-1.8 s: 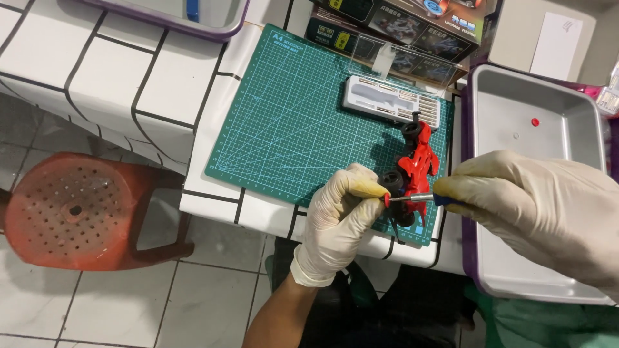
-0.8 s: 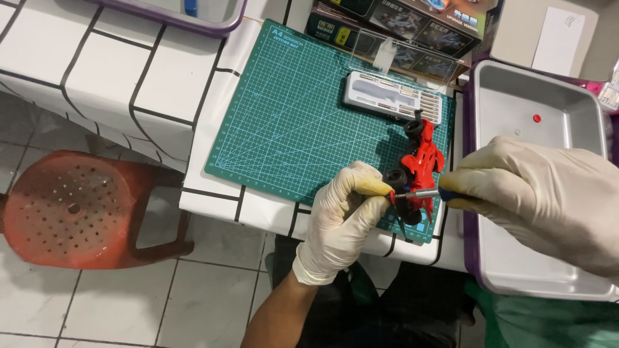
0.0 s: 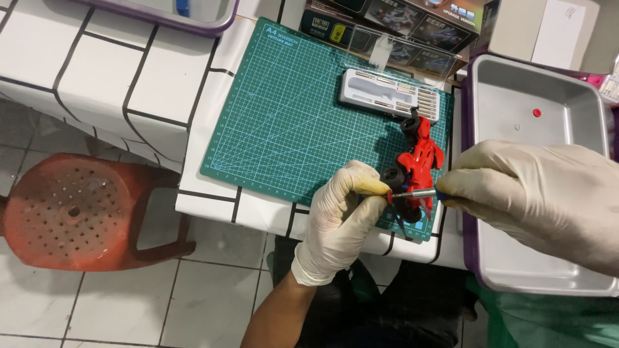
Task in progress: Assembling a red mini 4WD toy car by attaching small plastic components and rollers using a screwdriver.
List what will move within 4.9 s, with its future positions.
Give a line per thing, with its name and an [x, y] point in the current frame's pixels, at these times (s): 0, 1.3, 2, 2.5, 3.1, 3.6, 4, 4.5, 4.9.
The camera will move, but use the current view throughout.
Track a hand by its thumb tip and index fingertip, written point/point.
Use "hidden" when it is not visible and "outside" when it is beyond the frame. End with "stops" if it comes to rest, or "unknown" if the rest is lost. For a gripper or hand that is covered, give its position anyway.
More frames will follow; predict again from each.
red mini 4WD toy car: [419, 164] [421, 164] [422, 163] [412, 165] [405, 175] [405, 178] [405, 181] [412, 177] [409, 169]
blue-handled precision screwdriver: [442, 193] [445, 193] [447, 188] [441, 148] [411, 149] [407, 152] stops
left hand: [382, 196]/[383, 195] [386, 197]/[387, 195] [385, 195]/[387, 193] [377, 187]/[379, 176] [374, 186]/[377, 177] [376, 188]/[374, 177] [374, 189]/[369, 172] [379, 193]/[381, 181] [381, 190]/[378, 184]
right hand: [467, 206]/[440, 180] [449, 193]/[462, 199] [458, 199]/[441, 173] [460, 174]/[416, 163] [402, 178]/[390, 160] [399, 184]/[391, 164] [401, 185]/[389, 168] [399, 193]/[385, 172] [401, 190]/[390, 169]

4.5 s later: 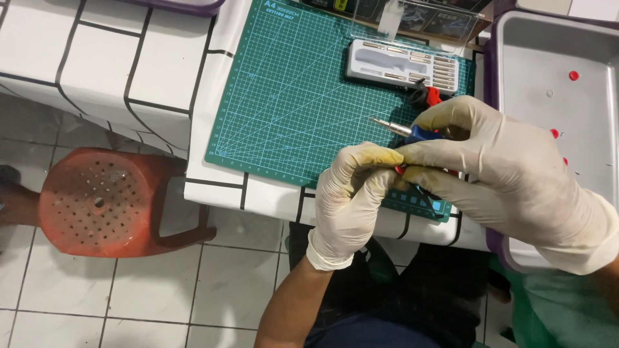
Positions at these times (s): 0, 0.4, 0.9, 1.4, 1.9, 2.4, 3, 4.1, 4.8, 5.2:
red mini 4WD toy car: [427, 155] [424, 145] [424, 142] [425, 143] [427, 140] [431, 140] [439, 139] stops
blue-handled precision screwdriver: [418, 133] [420, 132] [414, 137] [418, 137] [443, 122] [447, 124] [473, 127] [477, 156] [468, 158] [465, 159]
left hand: [391, 173]/[392, 160] [393, 171]/[390, 164] [392, 175]/[377, 166] [396, 174]/[386, 158] [394, 170]/[395, 139] [404, 172]/[405, 154] [402, 172]/[408, 159] [401, 163]/[406, 152] [400, 166]/[404, 159] [398, 168]/[402, 159]
right hand: [414, 172]/[397, 151] [416, 169]/[403, 147] [416, 172]/[395, 153] [411, 177]/[402, 158] [435, 159]/[430, 132] [447, 150]/[436, 139] [485, 151]/[478, 150] [479, 167]/[479, 142] [482, 162]/[470, 152] [484, 163]/[460, 156]

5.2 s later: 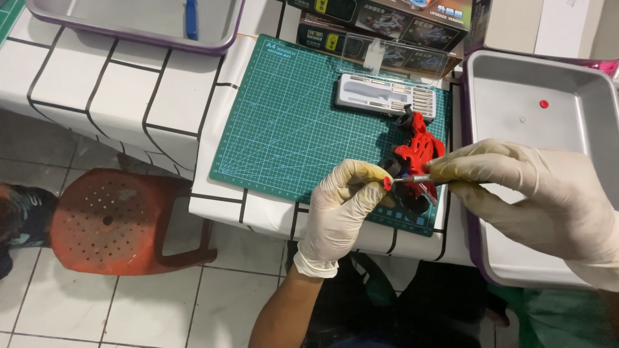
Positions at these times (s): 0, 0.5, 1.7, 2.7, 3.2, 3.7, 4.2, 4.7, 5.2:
red mini 4WD toy car: [419, 157] [418, 157] [419, 166] [426, 171] [421, 154] [424, 166] [422, 173] stops
blue-handled precision screwdriver: [440, 177] [439, 178] [436, 183] [453, 166] [527, 155] outside outside [559, 147] [586, 139]
left hand: [382, 185]/[385, 178] [383, 186]/[386, 181] [385, 196]/[389, 192] [386, 194]/[389, 189] [371, 172]/[352, 147] [391, 182]/[356, 143] [410, 227]/[386, 164] [415, 238]/[388, 169] [520, 219]/[547, 176]
right hand: [458, 181]/[434, 174] [458, 180]/[440, 172] [453, 187]/[422, 167] [468, 177]/[441, 143] [541, 163]/[536, 137] outside [610, 192]/[600, 168] [547, 160]/[535, 155] [577, 153]/[570, 148]

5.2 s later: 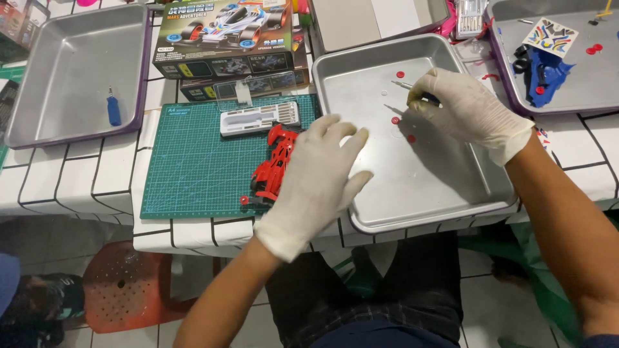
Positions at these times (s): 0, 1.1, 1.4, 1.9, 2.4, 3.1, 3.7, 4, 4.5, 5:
blue-handled precision screwdriver: [422, 94] [449, 90] [450, 103] [425, 137] [423, 147] [427, 160] [390, 177] [360, 171] [320, 157] [305, 173]
small red plastic roller: [396, 120] hidden hidden [407, 155] [405, 165] [399, 181] [371, 201] [345, 193] [310, 181] [298, 195]
left hand: [368, 177]/[363, 136] [390, 123]/[389, 122] [401, 121]/[404, 109] [407, 155]/[406, 137] [405, 165]/[403, 156] [395, 181]/[395, 173] [369, 201]/[364, 188] [337, 199]/[330, 191] [244, 195]/[241, 179] [267, 236]/[259, 215]
right hand: [422, 106]/[414, 104] [440, 97]/[437, 101] [437, 111]/[438, 109] [419, 149]/[419, 156] [413, 159]/[414, 162] [404, 172]/[415, 173] [377, 193]/[379, 190] [346, 190]/[350, 186] [318, 178]/[322, 177] [307, 195]/[305, 186]

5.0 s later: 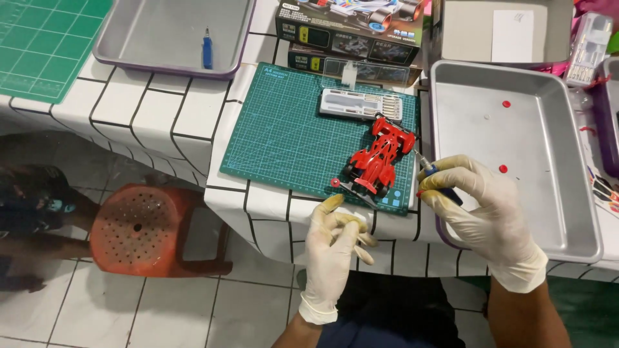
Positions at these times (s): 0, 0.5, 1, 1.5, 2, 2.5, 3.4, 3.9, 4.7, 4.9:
red mini 4WD toy car: [378, 157] [378, 157] [377, 160] [373, 162] [374, 138] [380, 98] [395, 103] [384, 111] [388, 153] [395, 158]
blue-handled precision screwdriver: [431, 173] [432, 123] [414, 126] [413, 131] [449, 110] [476, 138] [491, 116] [473, 122] [515, 136] [523, 140]
small red plastic roller: [420, 193] hidden hidden hidden hidden [460, 167] [463, 156] [464, 151] [496, 168] [502, 172]
left hand: [355, 223]/[344, 200] [358, 218]/[355, 198] [387, 210]/[348, 172] [370, 173]/[353, 159] [361, 168]/[353, 146] [390, 155]/[364, 133] [437, 157]/[399, 115] [444, 156]/[382, 112] [374, 164]/[406, 135] [377, 170]/[417, 138]
right hand: [423, 195]/[429, 186] [424, 138]/[424, 138] [404, 142]/[400, 135] [398, 147]/[392, 141] [438, 132]/[443, 127] [463, 167]/[467, 162] [483, 145]/[487, 135] [470, 153]/[473, 141] [494, 161]/[501, 155] [497, 166]/[511, 157]

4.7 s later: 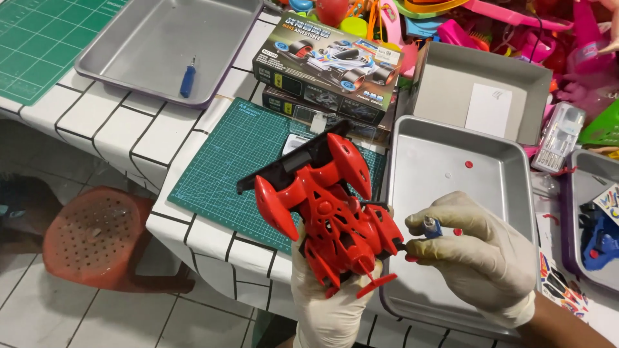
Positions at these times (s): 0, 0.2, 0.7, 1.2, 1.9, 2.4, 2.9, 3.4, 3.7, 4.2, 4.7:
red mini 4WD toy car: [327, 213] [334, 219] [338, 236] [329, 231] [317, 224] [318, 232] [316, 248] [315, 239] [309, 218] [260, 218] [276, 262]
blue-handled precision screwdriver: [432, 228] [439, 234] [437, 238] [425, 223] [410, 207] [413, 202] [412, 200] [404, 201] [401, 189] [431, 190] [438, 294]
small red plastic roller: [411, 258] [416, 264] [416, 269] [407, 256] [401, 236] [402, 232] [401, 230] [391, 244] hidden hidden hidden
left hand: [301, 226]/[343, 200] [305, 232]/[354, 205] [306, 344]/[360, 299] unknown
right hand: [412, 249]/[416, 246] [415, 254]/[424, 251] [412, 259]/[421, 252] [411, 253]/[416, 242] [406, 233]/[409, 229] [408, 229]/[412, 223] [407, 228]/[409, 222] [405, 226]/[403, 220] [399, 217]/[397, 209] [426, 228]/[419, 205] [436, 323]/[434, 313]

